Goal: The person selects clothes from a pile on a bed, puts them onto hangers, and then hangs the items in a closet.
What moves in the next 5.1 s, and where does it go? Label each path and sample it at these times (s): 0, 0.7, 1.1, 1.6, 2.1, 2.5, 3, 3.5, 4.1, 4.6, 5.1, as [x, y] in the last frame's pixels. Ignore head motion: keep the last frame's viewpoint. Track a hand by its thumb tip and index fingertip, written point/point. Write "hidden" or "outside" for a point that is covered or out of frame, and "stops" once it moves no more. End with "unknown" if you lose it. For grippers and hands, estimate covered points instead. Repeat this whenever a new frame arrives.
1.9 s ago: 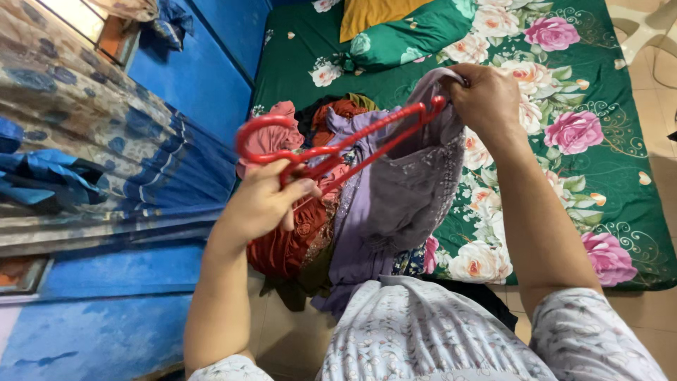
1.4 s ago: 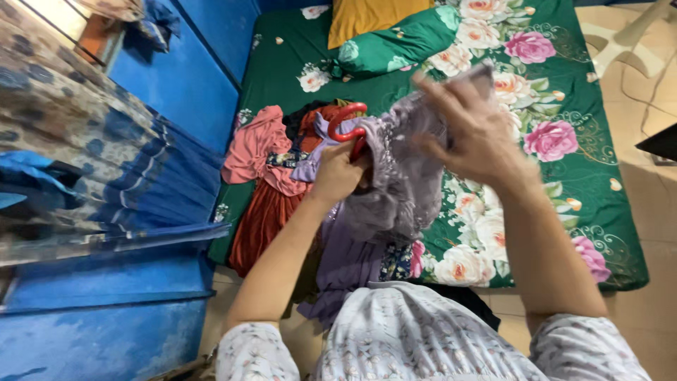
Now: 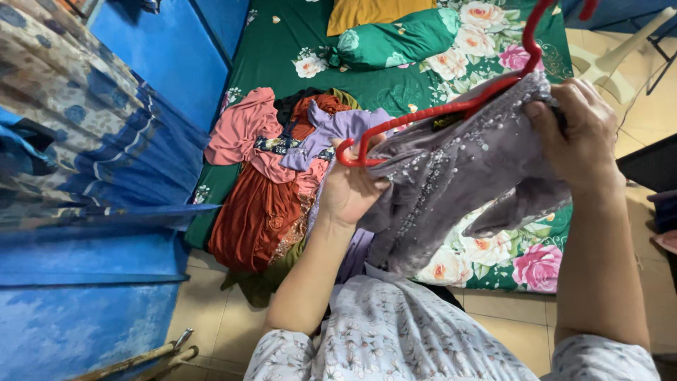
red plastic hanger: [497, 93] [450, 100] [471, 102] [445, 124] [397, 130] [396, 125] [388, 140] [388, 147] [353, 185] [393, 178] [451, 181]
mauve beaded blouse: [460, 175] [458, 168] [454, 193] [435, 211] [423, 216] [422, 220] [423, 230] [416, 232] [396, 257] [410, 262] [466, 283]
left hand: [340, 147]/[367, 141] [414, 166]/[406, 145] [419, 171]/[418, 146] [423, 170]/[428, 156] [411, 163]/[412, 151] [417, 187]/[417, 163] [415, 194]/[416, 186] [403, 201]/[410, 195] [400, 221]/[408, 218] [410, 234]/[417, 224] [476, 241]/[487, 230]
right hand: [528, 106]/[545, 107] [491, 118]/[510, 112] [503, 134]/[489, 93] [482, 175]/[442, 152] [419, 166]/[422, 166] [418, 170]/[417, 171] [415, 175]/[420, 185] [413, 176]/[420, 185] [398, 193]/[387, 197] [413, 200]/[417, 214] [475, 211]/[466, 210]

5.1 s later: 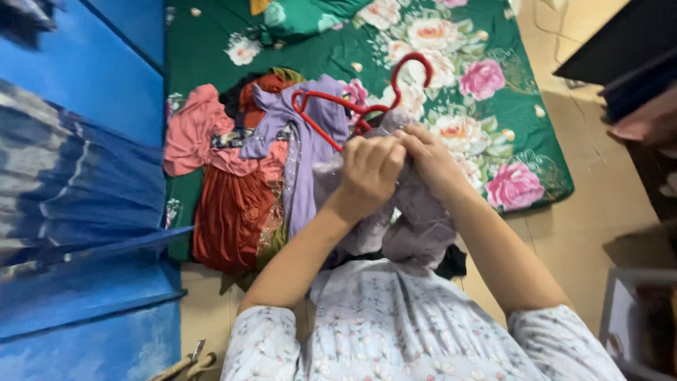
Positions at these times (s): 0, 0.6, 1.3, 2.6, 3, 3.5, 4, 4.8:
red plastic hanger: [370, 117] [520, 37] outside outside outside outside outside outside
mauve beaded blouse: [405, 206] [476, 166] [585, 163] outside outside outside outside outside
left hand: [397, 163]/[400, 148] [436, 200]/[441, 185] [482, 131]/[460, 109] outside outside outside outside unknown
right hand: [400, 139]/[393, 141] [501, 80]/[503, 96] outside outside outside outside outside outside

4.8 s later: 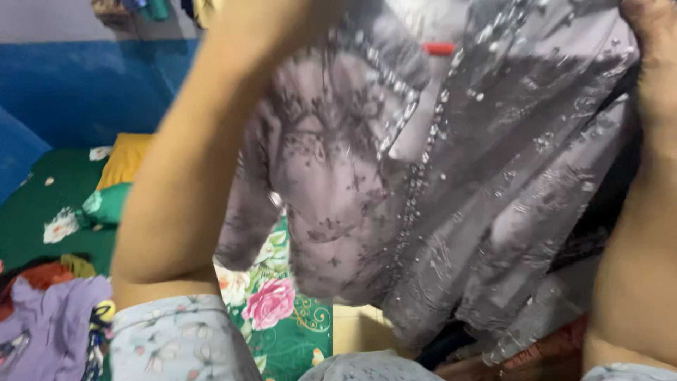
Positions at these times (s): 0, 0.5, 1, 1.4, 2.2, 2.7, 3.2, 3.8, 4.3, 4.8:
red plastic hanger: [438, 48] [418, 81] [422, 97] [427, 115] stops
mauve beaded blouse: [413, 169] [371, 183] [376, 202] [377, 174] [378, 191] [373, 191] [375, 188] [377, 181] [377, 177] [374, 176]
right hand: [633, 36]/[618, 36] [556, 132]/[582, 116] [376, 205]/[400, 200] [392, 205]/[402, 198] [400, 226]/[399, 215] [402, 231]/[399, 216] [406, 229]/[403, 219] [407, 228]/[407, 215] [409, 226]/[405, 213] [412, 231]/[410, 210]

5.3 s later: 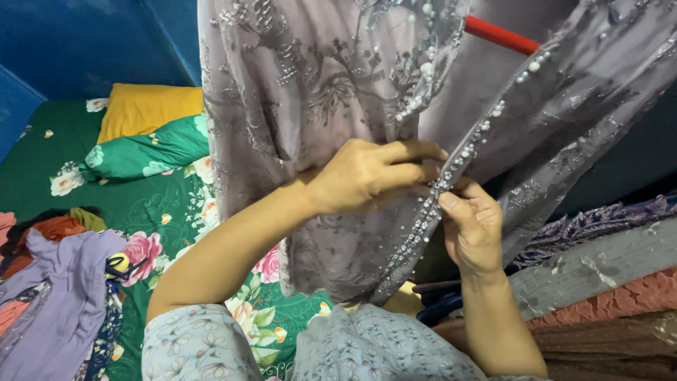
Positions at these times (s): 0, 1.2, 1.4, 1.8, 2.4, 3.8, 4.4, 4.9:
red plastic hanger: [500, 35] [500, 35] [500, 35] [500, 35] hidden outside outside hidden
mauve beaded blouse: [402, 127] [402, 131] [404, 130] [405, 127] [415, 158] [630, 306] outside outside
left hand: [419, 190]/[433, 171] [414, 202]/[429, 182] [417, 194]/[432, 178] [421, 194]/[433, 176] [506, 43]/[527, 7] [611, 103]/[612, 87] outside outside
right hand: [447, 196]/[439, 176] [447, 190]/[441, 177] [444, 191]/[439, 180] [444, 189]/[440, 177] [431, 180]/[431, 171] outside outside outside

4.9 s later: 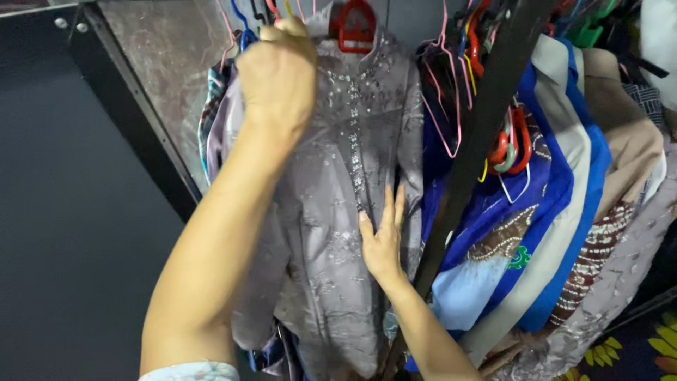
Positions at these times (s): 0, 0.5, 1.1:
red plastic hanger: [357, 30] [378, 42] [382, 43]
mauve beaded blouse: [333, 201] [347, 218] [349, 223]
left hand: [289, 46]/[282, 39] [361, 110]/[350, 90] [376, 112]/[359, 95]
right hand: [363, 215]/[390, 185] [385, 202]/[399, 171] [398, 69]/[397, 53]

